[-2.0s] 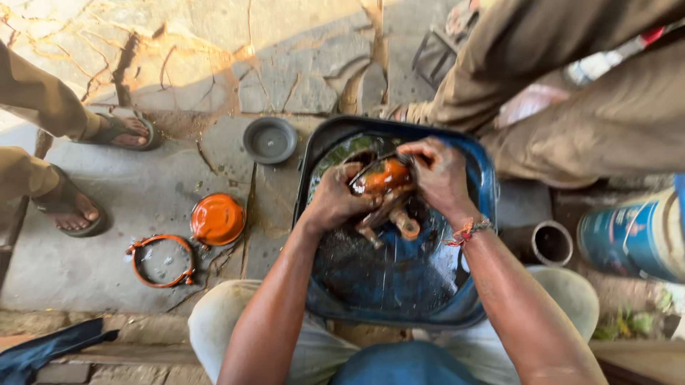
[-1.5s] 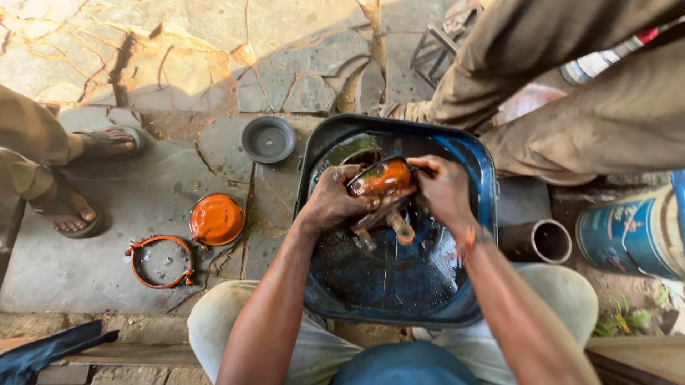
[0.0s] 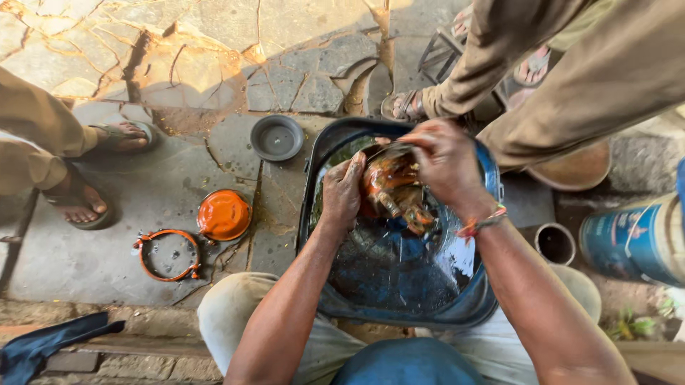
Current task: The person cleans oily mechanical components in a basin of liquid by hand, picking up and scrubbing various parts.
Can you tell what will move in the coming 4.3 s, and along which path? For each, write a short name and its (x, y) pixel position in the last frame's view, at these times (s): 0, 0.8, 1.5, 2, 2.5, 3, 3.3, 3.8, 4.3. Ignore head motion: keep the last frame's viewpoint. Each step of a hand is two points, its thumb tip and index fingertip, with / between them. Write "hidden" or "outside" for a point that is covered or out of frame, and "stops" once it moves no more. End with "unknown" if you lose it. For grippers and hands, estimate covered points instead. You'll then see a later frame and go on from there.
orange brake chamber housing with clevis rod: (387, 187) (381, 191) (388, 185) (383, 193) (381, 193) (390, 189) (391, 190) (376, 173) (371, 171)
small dark scrubbing pad: (398, 150) (368, 159) (399, 146) (384, 159) (379, 163) (409, 149) (409, 151) (453, 179) hidden
left hand: (362, 156)/(373, 169) (355, 152)/(371, 162) (360, 155)/(376, 162) (355, 153)/(378, 164) (350, 153)/(376, 161) (363, 161)/(379, 167) (369, 165)/(381, 172) (347, 152)/(356, 154) (328, 147)/(348, 146)
right hand: (412, 152)/(403, 144) (387, 161)/(378, 156) (412, 147)/(403, 140) (397, 158)/(382, 153) (392, 169)/(385, 162) (417, 152)/(404, 144) (422, 154)/(406, 149) (462, 185)/(457, 175) (416, 210)/(407, 201)

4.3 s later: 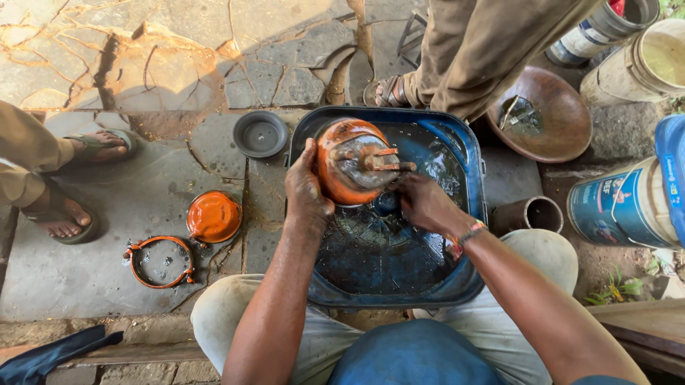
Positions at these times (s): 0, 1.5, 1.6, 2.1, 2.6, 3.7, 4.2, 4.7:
orange brake chamber housing with clevis rod: (353, 161) (351, 152) (351, 152) (356, 159) (368, 186) (358, 177) (370, 197) (362, 200)
small dark scrubbing pad: hidden (395, 157) (397, 154) (407, 148) (399, 151) (392, 142) (385, 166) (357, 166)
left hand: (307, 141)/(327, 138) (293, 139)/(325, 130) (295, 141)/(325, 131) (301, 148)/(330, 140) (333, 147)/(350, 153) (310, 153)/(331, 151) (347, 162)/(350, 176) (340, 160)/(347, 173)
right hand: (403, 197)/(394, 189) (398, 163)/(400, 159) (401, 161)/(403, 154) (407, 158)/(407, 148) (400, 148)/(401, 146) (397, 142)/(393, 134) (384, 160)/(392, 165) (360, 168)/(364, 161)

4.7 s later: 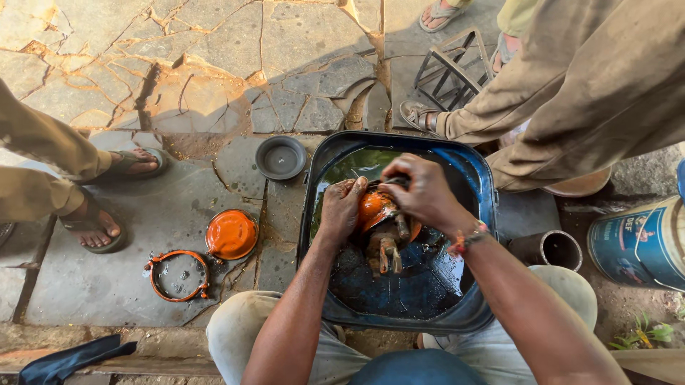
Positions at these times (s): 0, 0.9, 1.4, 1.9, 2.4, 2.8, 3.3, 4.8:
small dark scrubbing pad: (381, 186) (421, 203) (410, 189) (386, 187) (381, 187) (397, 197) (418, 208) (373, 190)
left hand: (364, 180)/(371, 192) (356, 177)/(364, 186) (360, 176)/(367, 184) (362, 176)/(368, 188) (364, 176)/(370, 190) (371, 182)/(378, 193) (350, 173)/(357, 180) (350, 179)/(359, 190)
right hand: (384, 188)/(387, 181) (416, 194)/(421, 197) (409, 189)/(411, 185) (389, 187)/(387, 180) (383, 187)/(383, 181) (372, 193)/(374, 183) (421, 211)/(420, 203) (385, 192)/(381, 185)

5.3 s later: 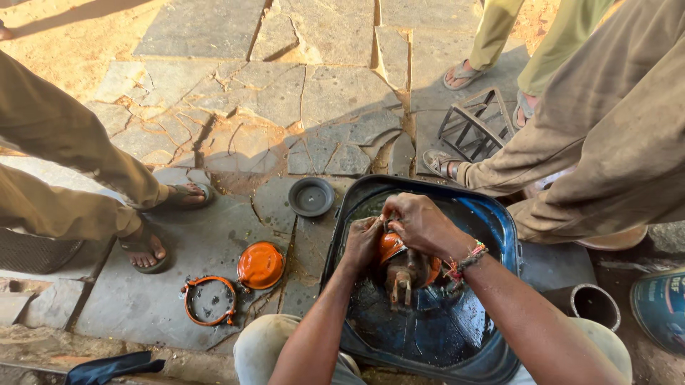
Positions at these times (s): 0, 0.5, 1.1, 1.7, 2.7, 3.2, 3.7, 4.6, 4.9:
orange brake chamber housing with clevis rod: (405, 259) (400, 251) (399, 249) (400, 249) (398, 245) (393, 246) (395, 247) (388, 255) (398, 247)
small dark scrubbing pad: (418, 236) (436, 243) (415, 222) (435, 241) hidden hidden hidden (377, 233) (411, 242)
left hand: (386, 217)/(391, 230) (378, 216)/(384, 226) (381, 216)/(386, 225) (377, 215)/(384, 225) (368, 213)/(376, 226) (361, 214)/(370, 226) (364, 213)/(373, 226) (374, 211)/(380, 225) (376, 214)/(385, 228)
right hand: (394, 225)/(395, 223) (438, 247)/(440, 245) (417, 223)/(419, 221) (435, 240)/(436, 235) (440, 249)/(440, 244) (423, 230)/(411, 207) (455, 267)/(442, 252) (389, 239)/(381, 229) (418, 251)/(409, 243)

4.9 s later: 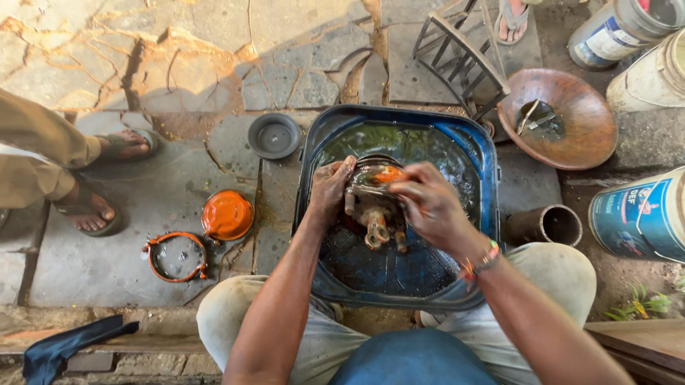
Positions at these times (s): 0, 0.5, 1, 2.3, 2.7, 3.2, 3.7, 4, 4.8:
orange brake chamber housing with clevis rod: (376, 194) (370, 203) (377, 202) (376, 217) (378, 193) (380, 191) (378, 193) (383, 188) (373, 193)
small dark scrubbing pad: (390, 189) (378, 188) (382, 188) hidden hidden (414, 208) (422, 200) (422, 181) hidden
left hand: (350, 159)/(361, 173) (355, 168)/(358, 172) (360, 165)/(367, 181) (371, 174)/(374, 176) (353, 158)/(362, 172) (354, 155)/(361, 173) (345, 154)/(351, 171) (347, 156)/(356, 171) (358, 157)/(366, 169)
right hand: (397, 198)/(388, 191) (388, 199)/(379, 195) (391, 199)/(379, 193) (380, 201)/(362, 195) (412, 202)/(400, 191) (418, 211)/(413, 202) (416, 203)/(418, 186) (421, 185)/(419, 173) (387, 174)/(375, 164)

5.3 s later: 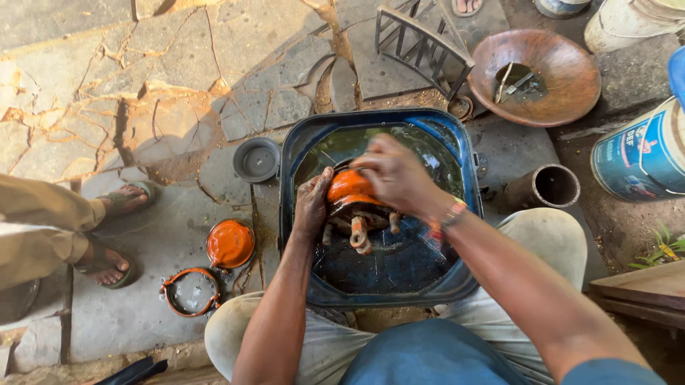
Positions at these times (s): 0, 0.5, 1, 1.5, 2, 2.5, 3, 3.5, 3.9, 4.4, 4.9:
small dark scrubbing pad: hidden (396, 183) (372, 162) (389, 181) (386, 180) (384, 179) (381, 178) (381, 186) (366, 179) (349, 171) (368, 171)
left hand: (325, 173)/(339, 182) (314, 169)/(333, 173) (340, 169)/(346, 177) (316, 165)/(329, 174) (308, 169)/(319, 177) (309, 167)/(323, 180) (320, 165)/(324, 186) (325, 169)/(328, 191) (317, 169)/(327, 185) (316, 171)/(328, 184) (311, 173)/(325, 181)
right hand: (364, 175)/(356, 173) (397, 188)/(392, 176) (377, 168)/(368, 162) (389, 185)/(387, 177) (389, 184)/(380, 168) (405, 207)/(397, 191) (381, 179)/(377, 172) (388, 186)/(380, 179) (353, 179)/(347, 176) (365, 174)/(360, 169) (375, 180)/(371, 170)

